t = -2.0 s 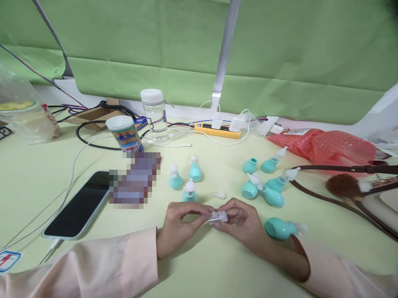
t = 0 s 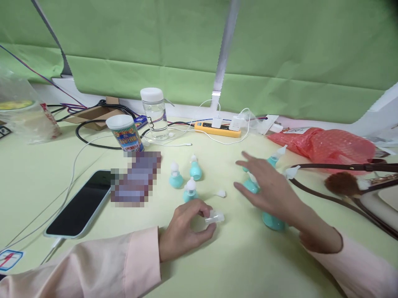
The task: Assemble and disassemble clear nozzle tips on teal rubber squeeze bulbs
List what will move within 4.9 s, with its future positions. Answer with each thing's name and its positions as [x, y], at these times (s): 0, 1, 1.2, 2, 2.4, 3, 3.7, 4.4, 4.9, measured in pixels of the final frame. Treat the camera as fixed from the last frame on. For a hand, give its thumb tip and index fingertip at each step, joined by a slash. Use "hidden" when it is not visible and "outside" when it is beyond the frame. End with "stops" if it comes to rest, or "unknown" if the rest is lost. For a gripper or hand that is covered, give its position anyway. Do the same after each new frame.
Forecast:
teal rubber bulb: hidden [231, 210] [224, 219] [235, 211] [234, 217] [234, 221] [228, 233] [199, 220] [202, 222]
clear plastic connector: [215, 218] [213, 214] [210, 207] [212, 211] [215, 215] [220, 223] [214, 226] [208, 210] [213, 216]
translucent white nozzle tip: [221, 194] [221, 194] [221, 194] [221, 194] [221, 194] [221, 194] [221, 194] [228, 202] [223, 213]
left hand: [212, 223]/[211, 220] [211, 221]/[219, 211] [203, 213]/[215, 203] [212, 219]/[215, 205] [215, 224]/[218, 210] [215, 232]/[222, 221] [220, 237]/[220, 220] [211, 219]/[216, 207] [217, 225]/[216, 213]
right hand: [238, 184]/[236, 166] [235, 217]/[225, 203] [226, 228]/[221, 217] [227, 217]/[222, 210] [233, 214]/[228, 215] [231, 237]/[229, 229] [225, 236]/[214, 217] [228, 209]/[223, 203] [224, 219]/[219, 213]

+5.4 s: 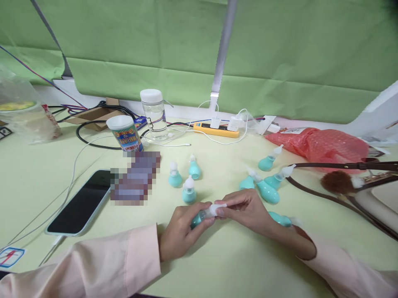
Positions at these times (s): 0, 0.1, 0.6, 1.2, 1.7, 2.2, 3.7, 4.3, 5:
teal rubber bulb: [198, 219] [198, 223] [200, 222] [236, 159] stops
clear plastic connector: [208, 213] [207, 217] [211, 216] [240, 149] stops
translucent white nozzle tip: [217, 209] [216, 214] [219, 213] [244, 143] stops
teal rubber bulb: [280, 219] [280, 219] [280, 219] [280, 219] [280, 219] hidden [233, 204] [229, 169] [221, 164]
clear plastic connector: [294, 222] [294, 222] [294, 222] [294, 222] [294, 222] hidden [213, 212] [210, 202] [213, 203]
translucent white nozzle tip: [299, 223] [299, 223] [299, 223] [299, 223] [299, 223] hidden [204, 214] [201, 204] [206, 202]
teal bulb with nozzle: [189, 193] [189, 193] [189, 193] [186, 187] [184, 170] [184, 165] [185, 171] stops
teal bulb with nozzle: [175, 178] [175, 178] [175, 178] [173, 177] [169, 167] [172, 164] stops
left hand: [212, 221]/[215, 208] [212, 224]/[216, 210] [213, 225]/[216, 203] [199, 209]/[206, 204] [191, 188]/[200, 174] [190, 177]/[202, 172] [218, 217]/[220, 215] [213, 209]/[213, 204] [212, 208]/[213, 200]
right hand: [217, 219]/[216, 215] [217, 222]/[216, 220] [222, 212]/[223, 214] [243, 143]/[242, 147] [242, 148]/[245, 134] unknown

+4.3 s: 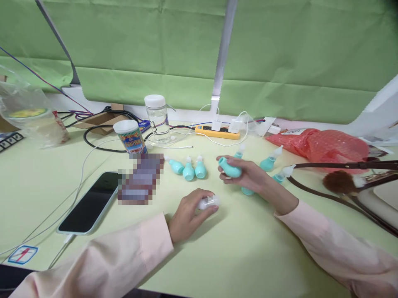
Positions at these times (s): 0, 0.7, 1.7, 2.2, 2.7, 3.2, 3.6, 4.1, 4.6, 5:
teal rubber bulb: [230, 169] [223, 165] stops
clear plastic connector: [213, 201] [215, 203] [206, 198] [211, 191] [210, 191] [210, 192] [214, 186] [213, 190] [212, 195] [212, 195]
translucent white nozzle tip: [204, 204] [209, 202] [199, 192] [200, 190] hidden hidden hidden hidden hidden hidden
clear plastic connector: hidden hidden hidden hidden hidden hidden hidden hidden [253, 179] [222, 190]
left hand: [216, 208]/[216, 203] [215, 207]/[216, 200] [209, 194]/[209, 191] [205, 193]/[207, 188] [207, 191]/[206, 187] [204, 190]/[206, 191] [201, 191]/[203, 193] [201, 193]/[202, 194] [197, 194]/[203, 193] [207, 197]/[209, 183]
right hand: [226, 163]/[220, 166] [225, 164]/[227, 163] [206, 202]/[218, 213] [207, 189]/[205, 193] [209, 187]/[209, 193] [209, 188]/[209, 195] [211, 182]/[211, 191] [212, 192]/[212, 190] [259, 188]/[245, 189] [259, 196]/[241, 185]

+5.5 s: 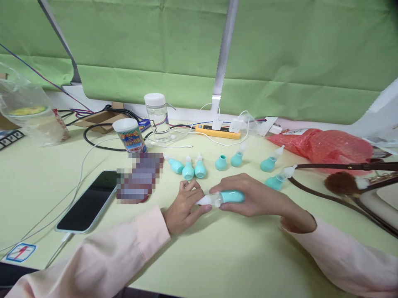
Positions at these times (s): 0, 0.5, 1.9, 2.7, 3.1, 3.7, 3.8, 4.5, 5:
teal rubber bulb: [233, 197] [231, 199] [223, 204] [227, 193] [223, 198] [223, 199] [222, 197] [228, 203] [228, 198]
clear plastic connector: [215, 199] [213, 197] [211, 204] [215, 190] [210, 191] [210, 193] [210, 192] [209, 193] [209, 185]
left hand: [210, 205]/[206, 208] [200, 195]/[204, 209] [207, 202]/[200, 208] [195, 195]/[191, 192] [201, 193]/[205, 187] [204, 193]/[209, 193] [203, 193]/[208, 193] [199, 188]/[203, 191] [198, 183]/[200, 184]
right hand: [225, 208]/[212, 195] [218, 203]/[212, 205] [209, 211]/[220, 215] [216, 198]/[217, 199] [216, 200]/[215, 203] [218, 201]/[221, 205] [219, 200]/[220, 204] [216, 198]/[213, 203] [216, 193]/[216, 196]

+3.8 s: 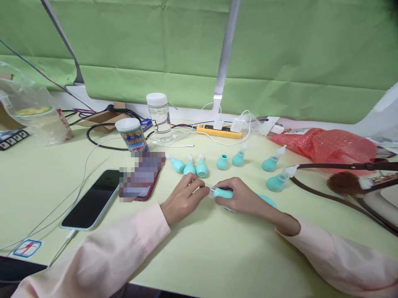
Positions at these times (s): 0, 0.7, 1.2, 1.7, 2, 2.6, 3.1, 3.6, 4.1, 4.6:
clear plastic connector: hidden hidden [215, 194] [215, 194] [215, 194] [215, 194] [215, 194] [215, 194] [214, 188] [213, 183]
teal rubber bulb: [224, 196] [229, 201] [230, 196] [228, 196] [223, 196] [230, 221] [237, 232] [232, 194] [240, 171] [251, 165]
clear plastic connector: [211, 191] [210, 192] [211, 184] [212, 186] [205, 193] [215, 226] [224, 245] [213, 214] [208, 195] [216, 198]
left hand: [204, 192]/[209, 192] [201, 187]/[204, 190] [199, 182]/[201, 183] [191, 183]/[188, 187] [201, 182]/[197, 185] [214, 215]/[207, 234] [220, 229]/[214, 249] [219, 216]/[211, 210] [210, 200]/[210, 192] [207, 201]/[211, 195]
right hand: [220, 199]/[221, 203] [217, 197]/[214, 202] [217, 192]/[217, 195] [217, 194]/[214, 194] [212, 204]/[210, 200] [224, 242]/[234, 236] [245, 261]/[238, 255] [231, 203]/[222, 195] [238, 167]/[239, 168] [251, 162]/[252, 158]

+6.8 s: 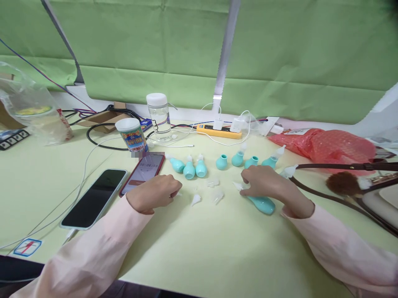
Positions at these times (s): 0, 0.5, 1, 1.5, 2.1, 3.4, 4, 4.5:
teal bulb with clear connector: [262, 204] [262, 222] [248, 220] [238, 196] [226, 209] [223, 213] stops
translucent white nozzle tip: [238, 186] [231, 204] [206, 205] [201, 202] hidden hidden hidden hidden
left hand: [170, 193]/[171, 199] [223, 215]/[209, 216] [217, 204]/[212, 222] [206, 202]/[199, 203] [208, 197]/[210, 191] [205, 200]/[205, 203] [205, 199]/[206, 204] [206, 199]/[211, 199]
right hand: [243, 189]/[249, 188] [235, 213]/[246, 203] [218, 222]/[223, 216] [219, 182]/[217, 193] [209, 182]/[209, 197] [207, 191]/[212, 203] [207, 188]/[208, 202] [209, 184]/[210, 199]

